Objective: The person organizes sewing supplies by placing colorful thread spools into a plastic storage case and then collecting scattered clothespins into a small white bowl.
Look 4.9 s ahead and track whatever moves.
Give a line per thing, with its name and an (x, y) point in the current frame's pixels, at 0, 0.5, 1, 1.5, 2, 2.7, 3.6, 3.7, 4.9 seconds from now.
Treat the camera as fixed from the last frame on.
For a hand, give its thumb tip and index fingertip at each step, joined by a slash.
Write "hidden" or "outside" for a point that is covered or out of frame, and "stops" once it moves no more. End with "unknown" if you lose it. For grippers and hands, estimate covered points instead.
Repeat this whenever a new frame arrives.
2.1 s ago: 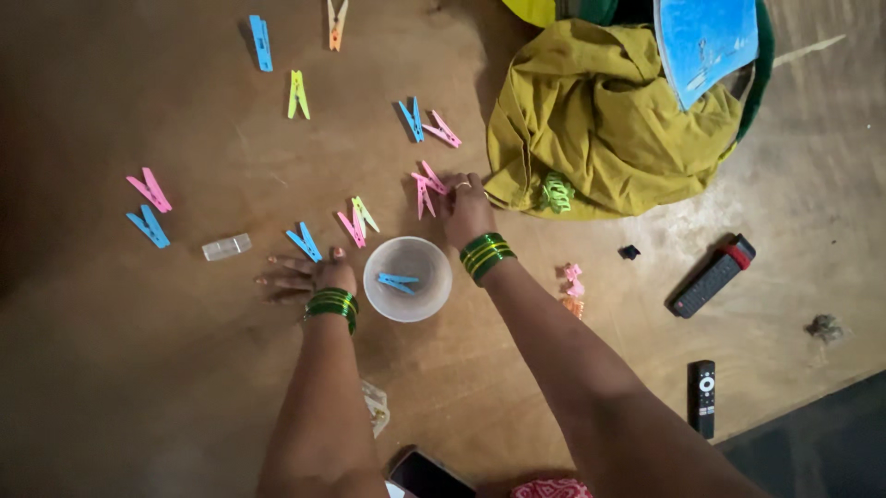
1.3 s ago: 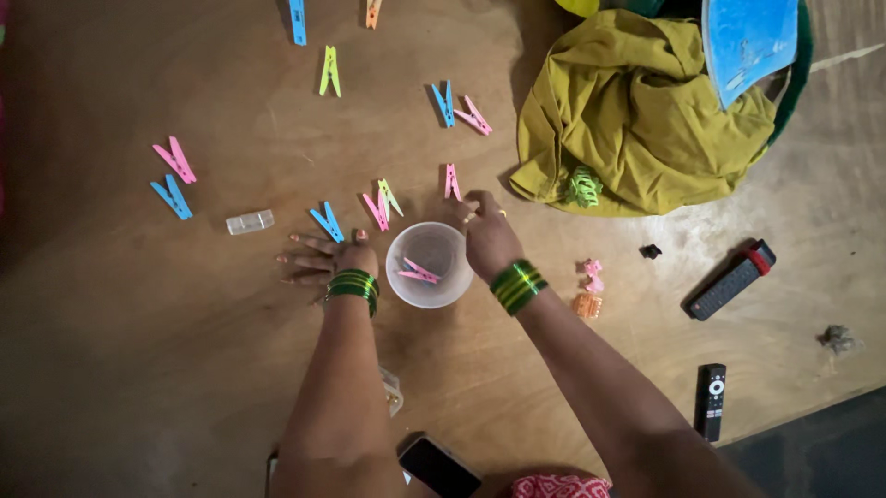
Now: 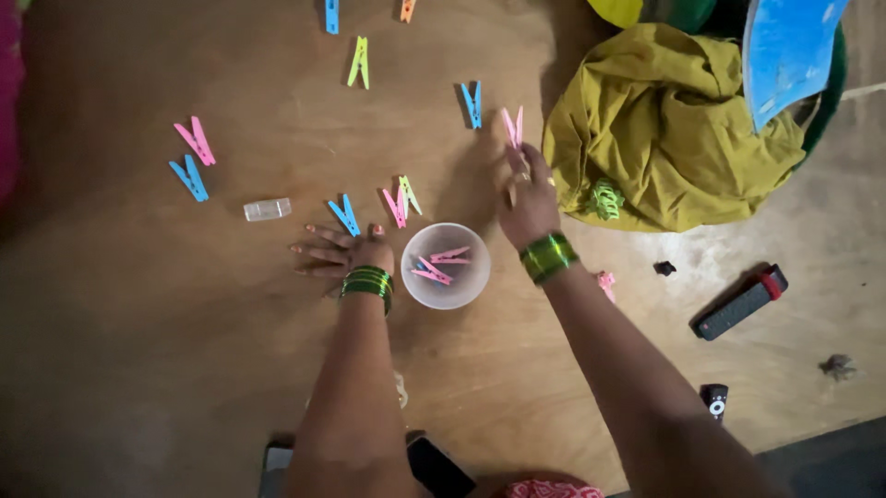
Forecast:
pink clothespin: (514, 129) (424, 264) (424, 264) (424, 264) (424, 264) (424, 264) (424, 264) (424, 264) hidden
blue clothespin: (472, 105) (472, 105) (478, 129) (431, 303) stops
pale yellow clothespin: (408, 195) (408, 195) (408, 195) (408, 195) (415, 200) (424, 262) (410, 285) stops
pink clothespin: (396, 208) (396, 208) (396, 208) (396, 208) (396, 208) (396, 208) (440, 243) (438, 262) (433, 290)
orange clothespin: (407, 10) (407, 10) (407, 10) (407, 10) hidden hidden hidden hidden (461, 201)
left hand: (379, 221)/(305, 229) (381, 218)/(304, 219) (385, 232)/(311, 230) (388, 229)/(313, 227) (391, 239)/(317, 231) (383, 235)/(310, 226) (382, 232)/(306, 224) (382, 230)/(307, 221) (410, 231)/(342, 207)
right hand: (505, 194)/(503, 166) (486, 252)/(475, 231) (490, 193)/(483, 185) (487, 300)/(472, 283) (433, 233)/(435, 226) (455, 276)/(463, 239) (462, 243)/(455, 238) (464, 266)/(455, 268) (495, 247)/(482, 224)

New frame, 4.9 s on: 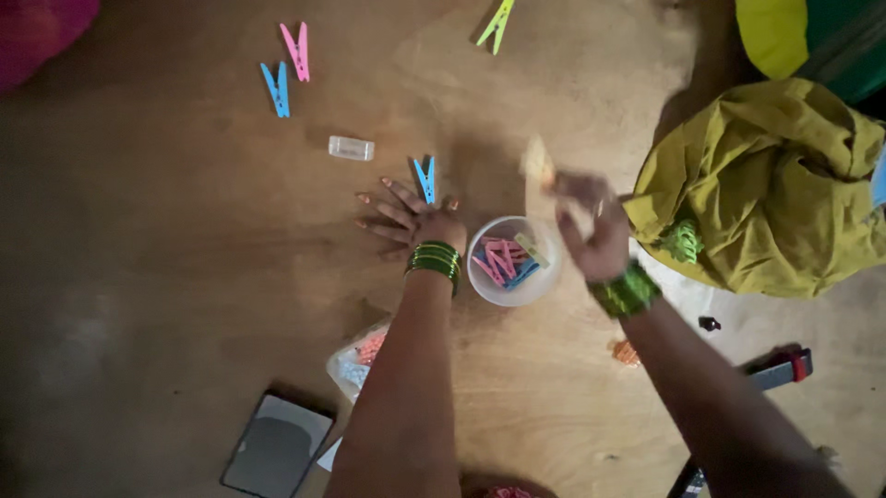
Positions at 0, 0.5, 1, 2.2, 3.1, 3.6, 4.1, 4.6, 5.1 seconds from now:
orange clothespin: (539, 163) (520, 264) stops
lime green clothespin: (496, 25) (496, 25) (511, 128) (532, 227) stops
blue clothespin: hidden hidden hidden (515, 13) (511, 212) stops
blue clothespin: (426, 180) (426, 180) (426, 180) (426, 180) (426, 180) (435, 175) (527, 246) stops
pink clothespin: (296, 51) (296, 51) (296, 51) (296, 51) (296, 51) (296, 51) (296, 51) (301, 24) (262, 115)
blue clothespin: (277, 89) (277, 89) (277, 89) (277, 89) (277, 89) (277, 89) (277, 89) (292, 52) (300, 151)
left hand: (455, 204)/(381, 180) (457, 212)/(383, 189) (460, 207)/(385, 185) (462, 204)/(390, 180) (448, 195)/(374, 177) (424, 192)/(410, 177) (425, 215)/(392, 186) (328, 95)/(310, 39) (292, 155)/(270, 129)
right hand: (563, 214)/(554, 189) (501, 137)/(503, 121) (520, 194)/(516, 156) (507, 65)/(518, 32) (545, 273)/(584, 225) (543, 274)/(583, 218) stops

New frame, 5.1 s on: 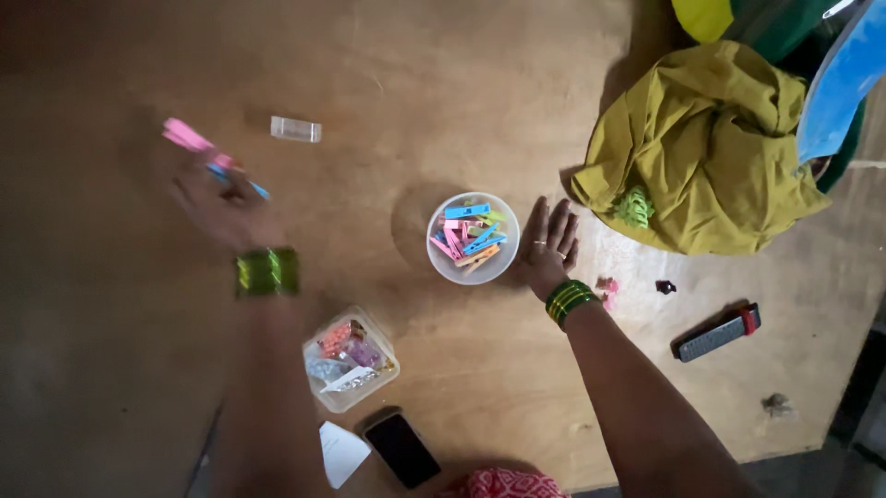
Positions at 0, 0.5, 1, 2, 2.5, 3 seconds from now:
small white plastic bowl: (472, 238) (472, 238) (472, 238) (539, 286) outside outside
pink clothespin: (191, 140) (469, 232) (469, 232) hidden hidden hidden
blue clothespin: (238, 180) (436, 257) (492, 212) hidden hidden hidden
left hand: (233, 171)/(204, 147) (443, 263)/(419, 229) (448, 262)/(419, 235) (503, 310)/(481, 285) outside/(673, 478) outside
right hand: (509, 261)/(547, 206) (515, 258)/(559, 206) (515, 257)/(557, 205) (566, 187)/(555, 164) outside/(743, 415) outside

